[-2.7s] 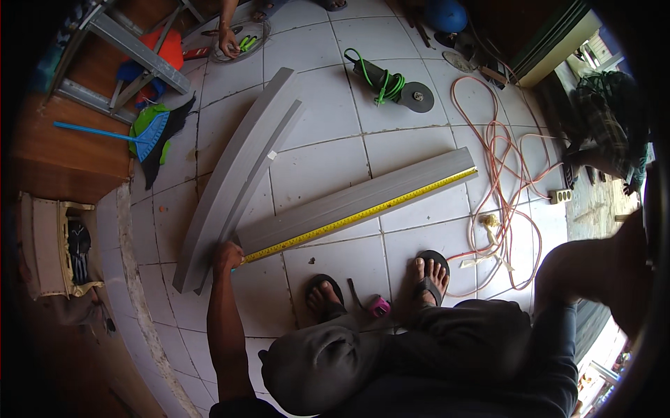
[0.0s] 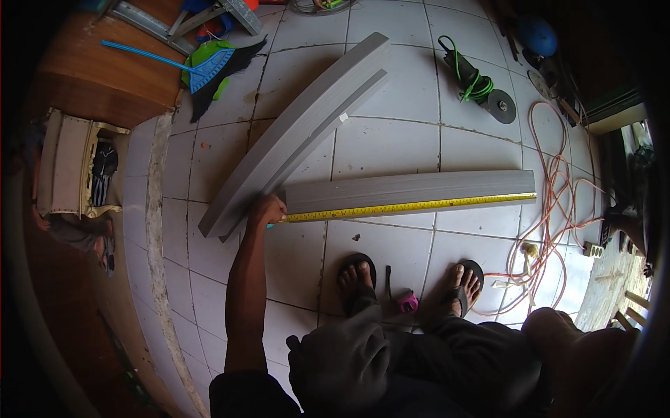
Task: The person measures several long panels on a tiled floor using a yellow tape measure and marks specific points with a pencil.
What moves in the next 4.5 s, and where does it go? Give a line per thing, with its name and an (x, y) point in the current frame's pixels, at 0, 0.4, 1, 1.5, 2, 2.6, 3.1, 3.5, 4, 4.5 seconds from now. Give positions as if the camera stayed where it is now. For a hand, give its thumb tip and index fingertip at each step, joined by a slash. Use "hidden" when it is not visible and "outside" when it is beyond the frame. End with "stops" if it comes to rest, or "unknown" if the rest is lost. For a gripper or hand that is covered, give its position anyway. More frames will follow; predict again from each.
left hand: (283, 216)/(283, 210) (280, 215)/(281, 210) (279, 217)/(279, 211) (279, 217)/(278, 212) (279, 213)/(279, 209) (275, 206)/(276, 203) stops

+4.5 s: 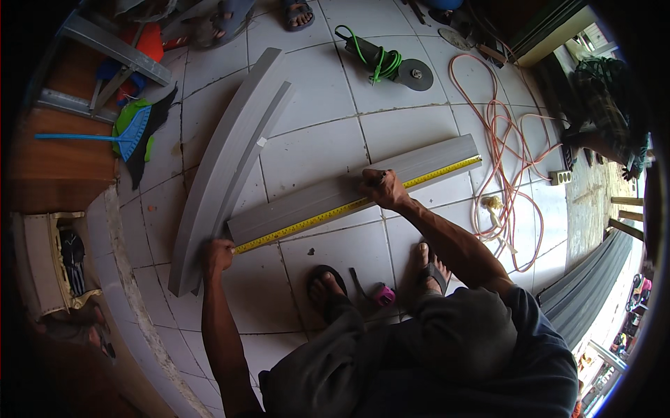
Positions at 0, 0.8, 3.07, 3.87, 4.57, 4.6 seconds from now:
teal tape measure with yellow blade: (227, 256) (230, 255) (184, 254) (256, 210) (234, 271) (237, 269)
long gray panel: (215, 166) (215, 166) (239, 149) (362, 184) stops
dark pencil: (379, 178) (381, 181) (398, 149) (484, 134) stops
left hand: (232, 247)/(234, 244) (235, 247)/(235, 244) (195, 233)/(180, 212) (291, 219)/(278, 196) (217, 238)/(223, 239) (220, 236)/(225, 237)
right hand: (360, 185)/(372, 182) (363, 184)/(373, 183) (388, 150)/(393, 153) (476, 130)/(474, 143) (479, 135)/(476, 143) (484, 137)/(478, 141)

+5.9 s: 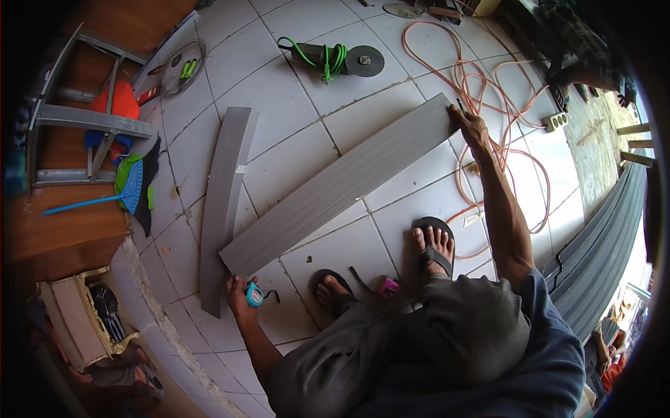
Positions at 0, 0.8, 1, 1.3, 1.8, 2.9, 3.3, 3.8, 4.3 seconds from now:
teal tape measure with yellow blade: (254, 296) (253, 295) (254, 298) (306, 266) hidden (212, 296) stops
dark pencil: (461, 107) (461, 113) (475, 110) (350, 224) (335, 233) hidden hidden hidden (348, 163)
left hand: (236, 274)/(237, 272) (234, 275)/(235, 275) (237, 278)/(239, 276) (283, 239)/(284, 240) (317, 230)/(314, 234) (220, 280)/(218, 281) (228, 274)/(223, 273) stops
right hand: (453, 105)/(455, 112) (457, 109)/(452, 121) (473, 109)/(467, 117) (343, 235)/(343, 226) (333, 257)/(337, 246) (455, 105)/(456, 107) (460, 103)/(459, 105) (468, 101)/(471, 103) (326, 172)/(335, 174)

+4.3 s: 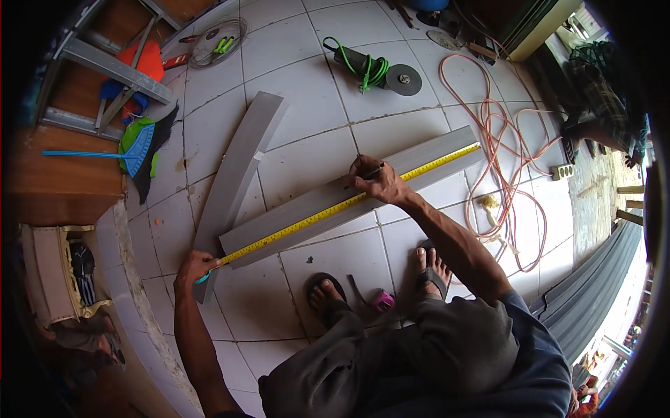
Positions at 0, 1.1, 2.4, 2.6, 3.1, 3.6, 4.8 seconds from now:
teal tape measure with yellow blade: (204, 275) (204, 275) (274, 329) (288, 296) (219, 205) (281, 220) (296, 234)
pink and teal tape measure: (383, 302) (383, 302) (370, 285) (365, 256) (378, 238) (381, 231) (391, 206)
dark pencil: (374, 171) (370, 173) hidden hidden (368, 215) (379, 210) hidden
left hand: (217, 260)/(212, 260) (217, 261)/(211, 261) (274, 313)/(260, 300) (284, 276)/(281, 269) (209, 174)/(224, 179) (258, 186)/(277, 187) (280, 203)/(292, 203)
right hand: (352, 175)/(358, 179) (352, 180)/(370, 176) (374, 294)/(361, 280) (368, 250)/(358, 248) (393, 207)/(364, 231) (400, 203)/(369, 220) (417, 187)/(383, 200)

